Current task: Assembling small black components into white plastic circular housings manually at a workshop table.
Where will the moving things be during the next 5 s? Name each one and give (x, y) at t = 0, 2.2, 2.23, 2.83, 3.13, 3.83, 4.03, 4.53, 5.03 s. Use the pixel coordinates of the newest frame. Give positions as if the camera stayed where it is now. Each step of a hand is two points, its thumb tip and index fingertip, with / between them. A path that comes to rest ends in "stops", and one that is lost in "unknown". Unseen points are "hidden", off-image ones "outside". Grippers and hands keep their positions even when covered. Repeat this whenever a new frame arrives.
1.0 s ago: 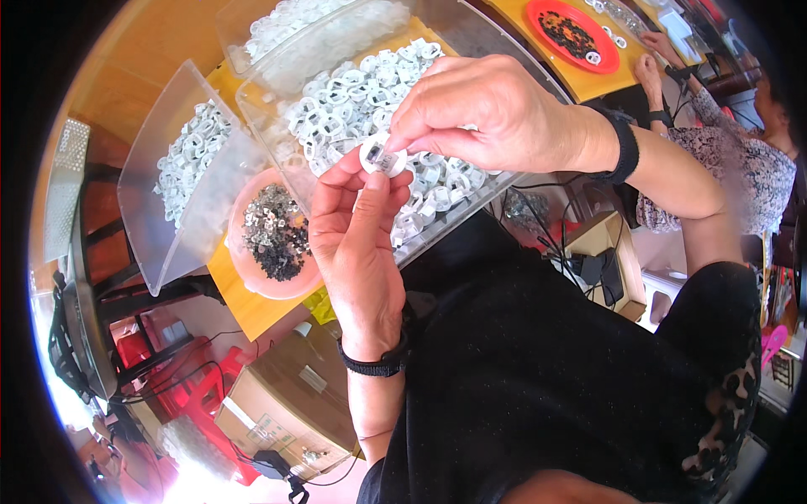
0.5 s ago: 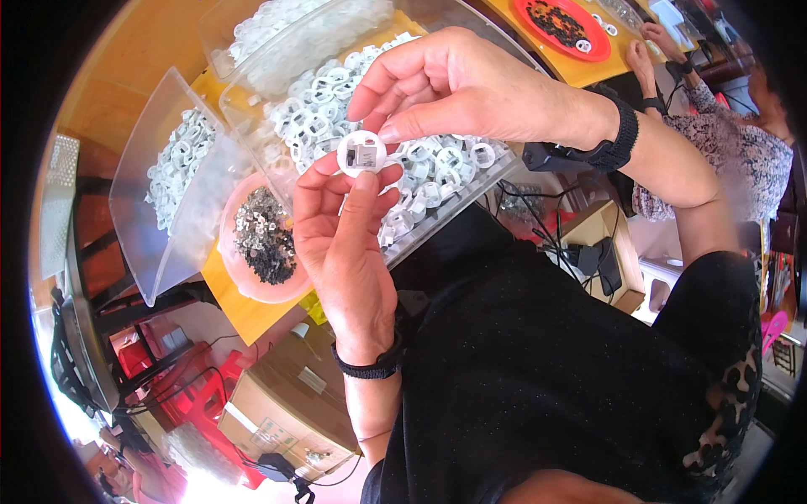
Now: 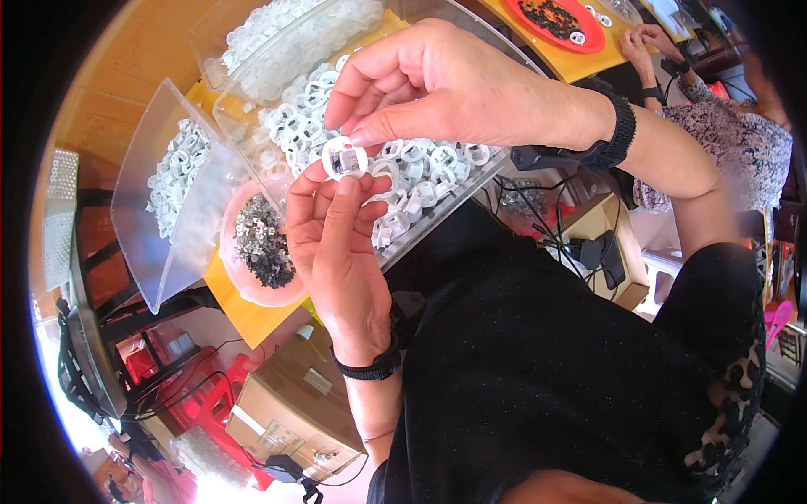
white circular housing with black insert: (344, 159) (364, 174) (373, 168) (406, 84) (408, 79) hidden hidden hidden hidden
left hand: (344, 185)/(326, 164) (330, 233)/(296, 209) (332, 233)/(297, 209) (326, 234)/(302, 210) (326, 232)/(304, 209) (330, 239)/(305, 210) stops
right hand: (360, 144)/(341, 126) (384, 172)/(368, 171) (381, 169)/(366, 169) (423, 61)/(395, 95) (428, 54)/(410, 91) (454, 122)/(450, 118) (446, 125)/(445, 115) (443, 132)/(445, 125) (433, 72)/(431, 75)

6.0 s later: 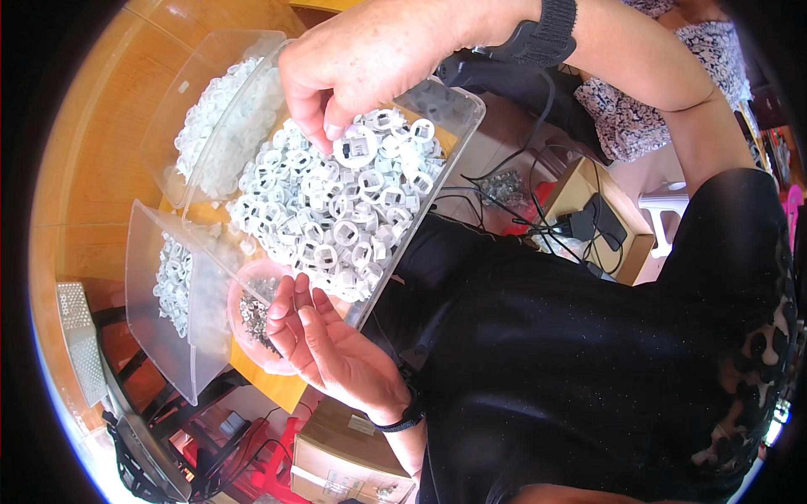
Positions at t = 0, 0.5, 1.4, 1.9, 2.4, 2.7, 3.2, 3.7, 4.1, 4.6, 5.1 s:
white circular housing with black insert: hidden hidden hidden hidden (359, 158) (344, 138) (348, 132) (361, 131) (345, 147) hidden hidden
right hand: (331, 105)/(309, 142) (347, 127)/(329, 149) (338, 126)/(325, 134) (419, 179)/(405, 168) (342, 134)/(329, 153) (323, 121)/(313, 145) (331, 113)/(323, 141) (333, 130)/(326, 150) (344, 150)/(337, 151) (380, 194)/(374, 184) (293, 168)/(309, 158)

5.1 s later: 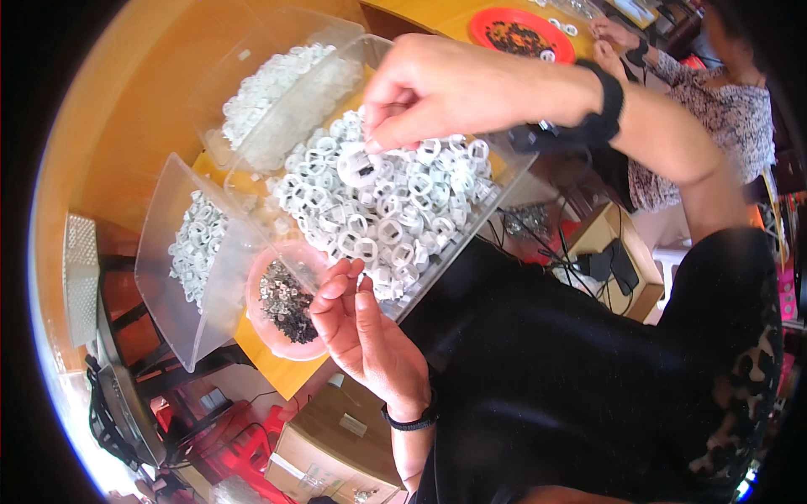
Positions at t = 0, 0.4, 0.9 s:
white circular housing with black insert: (361, 165) (416, 110) (432, 98)
right hand: (380, 149)/(393, 144) (446, 108)/(441, 118) (456, 93)/(456, 102)

